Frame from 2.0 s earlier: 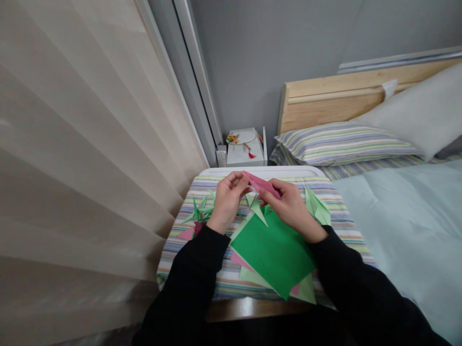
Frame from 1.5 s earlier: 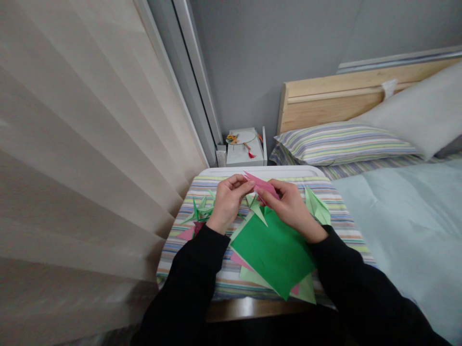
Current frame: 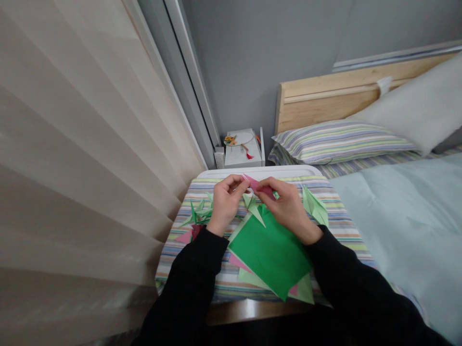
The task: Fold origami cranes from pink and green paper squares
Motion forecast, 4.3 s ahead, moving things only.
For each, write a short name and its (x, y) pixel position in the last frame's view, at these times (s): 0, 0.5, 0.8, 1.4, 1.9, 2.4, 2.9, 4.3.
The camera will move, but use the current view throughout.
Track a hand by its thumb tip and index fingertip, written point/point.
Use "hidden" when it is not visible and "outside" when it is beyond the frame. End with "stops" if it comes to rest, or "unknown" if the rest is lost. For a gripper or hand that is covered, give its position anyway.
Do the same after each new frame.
pink folded origami paper: (258, 185) (257, 188) (256, 188) (261, 199) (261, 201) (261, 203) (259, 199) (255, 192)

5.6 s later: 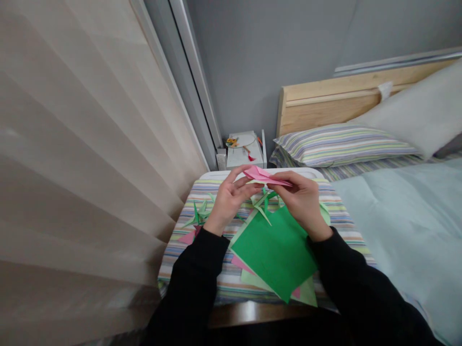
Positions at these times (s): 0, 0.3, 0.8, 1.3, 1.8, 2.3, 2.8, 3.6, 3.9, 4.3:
pink folded origami paper: (263, 176) (257, 181) (254, 181) (255, 180) (254, 182) (255, 183) (255, 184) (260, 202) (258, 205) (254, 207)
left hand: (257, 190)/(251, 164) (256, 186)/(253, 185) (260, 190)/(258, 177) (261, 190)/(259, 181) (260, 187)/(260, 188) (260, 187)/(257, 190) (260, 186)/(237, 162) (270, 196)/(257, 191) (270, 198)/(266, 185) (267, 204)/(266, 193)
right hand: (271, 184)/(270, 180) (262, 192)/(262, 189) (262, 190)/(263, 190) (260, 191)/(263, 191) (259, 191)/(264, 194) (259, 190)/(265, 195) (261, 188)/(275, 180) (264, 189)/(271, 183) (261, 191)/(275, 180) (261, 196)/(264, 183)

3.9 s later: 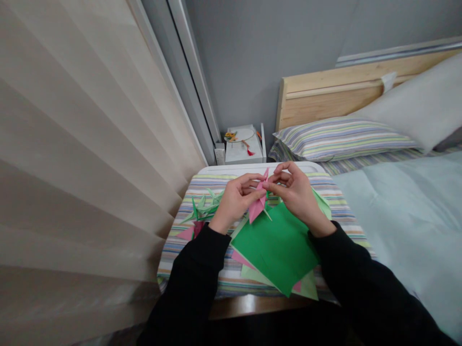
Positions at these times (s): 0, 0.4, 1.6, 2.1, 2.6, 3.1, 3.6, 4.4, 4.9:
pink folded origami paper: (258, 200) (253, 202) (247, 216) (248, 216) (252, 197) (259, 198) (263, 203) (266, 208) (266, 214)
left hand: (270, 193)/(266, 179) (268, 199)/(266, 188) (268, 210)/(260, 209) (269, 211)/(258, 210) (267, 193)/(260, 185) (265, 188)/(254, 174) (262, 183)/(259, 186) (259, 181)/(259, 182) (258, 182)/(257, 182)
right hand: (262, 185)/(276, 174) (261, 191)/(264, 178) (263, 204)/(268, 204) (264, 207)/(272, 202) (270, 176)/(274, 179) (260, 187)/(260, 191) (260, 188)/(260, 194) stops

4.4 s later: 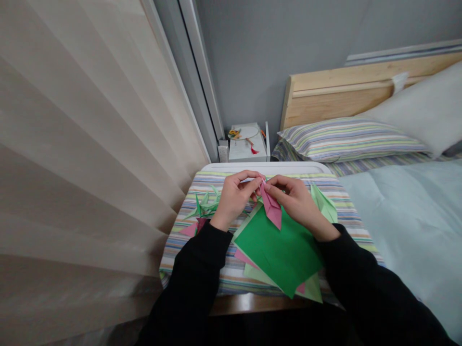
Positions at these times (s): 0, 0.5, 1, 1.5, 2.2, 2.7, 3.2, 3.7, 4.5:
pink folded origami paper: (271, 207) (271, 213) (267, 221) (266, 204) (255, 176) (255, 163) (253, 171) (251, 171) (246, 170)
left hand: (265, 179)/(265, 180) (264, 180)/(262, 181) (267, 184)/(267, 185) (278, 193)/(276, 174) (238, 161)/(248, 159) (267, 181)/(248, 152) (264, 179)/(259, 180) (264, 179)/(258, 182) (257, 175)/(250, 179)
right hand: (264, 186)/(264, 195) (263, 187)/(266, 195) (264, 189)/(265, 195) (269, 179)/(272, 185) (280, 173)/(284, 174) (276, 177)/(279, 177) (267, 184)/(274, 186) (267, 184)/(274, 187) (273, 182)/(273, 181)

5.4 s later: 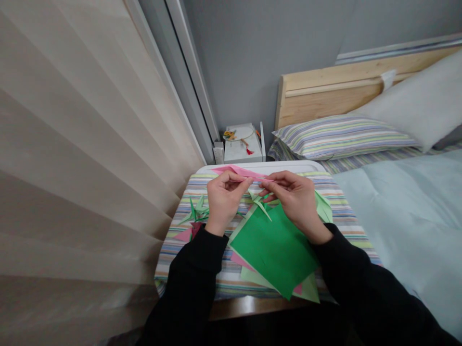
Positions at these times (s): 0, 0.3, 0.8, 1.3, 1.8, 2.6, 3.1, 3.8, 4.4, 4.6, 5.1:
left hand: (255, 178)/(246, 183) (254, 179)/(246, 184) (257, 180)/(249, 185) (258, 180)/(249, 184) (259, 181)/(250, 184) (257, 178)/(248, 183) (256, 179)/(247, 184) (255, 177)/(247, 183) (258, 183)/(252, 163) (257, 179)/(249, 164) (253, 177)/(248, 166)
right hand: (261, 181)/(265, 183) (260, 181)/(263, 183) (261, 180)/(263, 185) (259, 183)/(264, 182) (261, 182)/(266, 181) (264, 180)/(270, 181) (263, 180)/(271, 180) (263, 179)/(267, 180) (267, 177)/(270, 181) (266, 177)/(270, 181) (271, 176)/(275, 176)

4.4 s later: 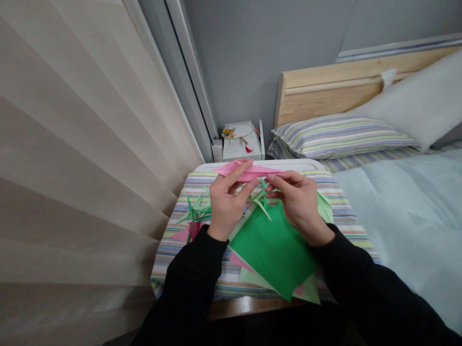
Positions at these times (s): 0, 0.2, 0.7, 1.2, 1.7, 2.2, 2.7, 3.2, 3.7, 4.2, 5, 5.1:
pink folded origami paper: (248, 172) (247, 173) (248, 174) (246, 174) (274, 197) (267, 201) (265, 200) (264, 207) (263, 212) (261, 213) (264, 214) (264, 215)
left hand: (259, 182)/(252, 162) (257, 178)/(249, 163) (253, 176)/(248, 165) (255, 175)/(246, 166) (253, 177)/(253, 163) (263, 183)/(259, 180) (262, 182)/(260, 183) (263, 184)/(259, 186) (262, 183)/(257, 186) (248, 171)/(248, 178) (272, 190)/(265, 192) (272, 189)/(265, 194)
right hand: (267, 175)/(271, 180) (267, 176)/(270, 179) (271, 174)/(276, 175) (268, 173)/(270, 176) (275, 173)/(274, 178) (263, 185)/(264, 190) (264, 186)/(264, 191) (263, 188)/(263, 195) (262, 189)/(262, 197) (257, 190)/(259, 198) (266, 184)/(267, 189) (265, 183)/(267, 189)

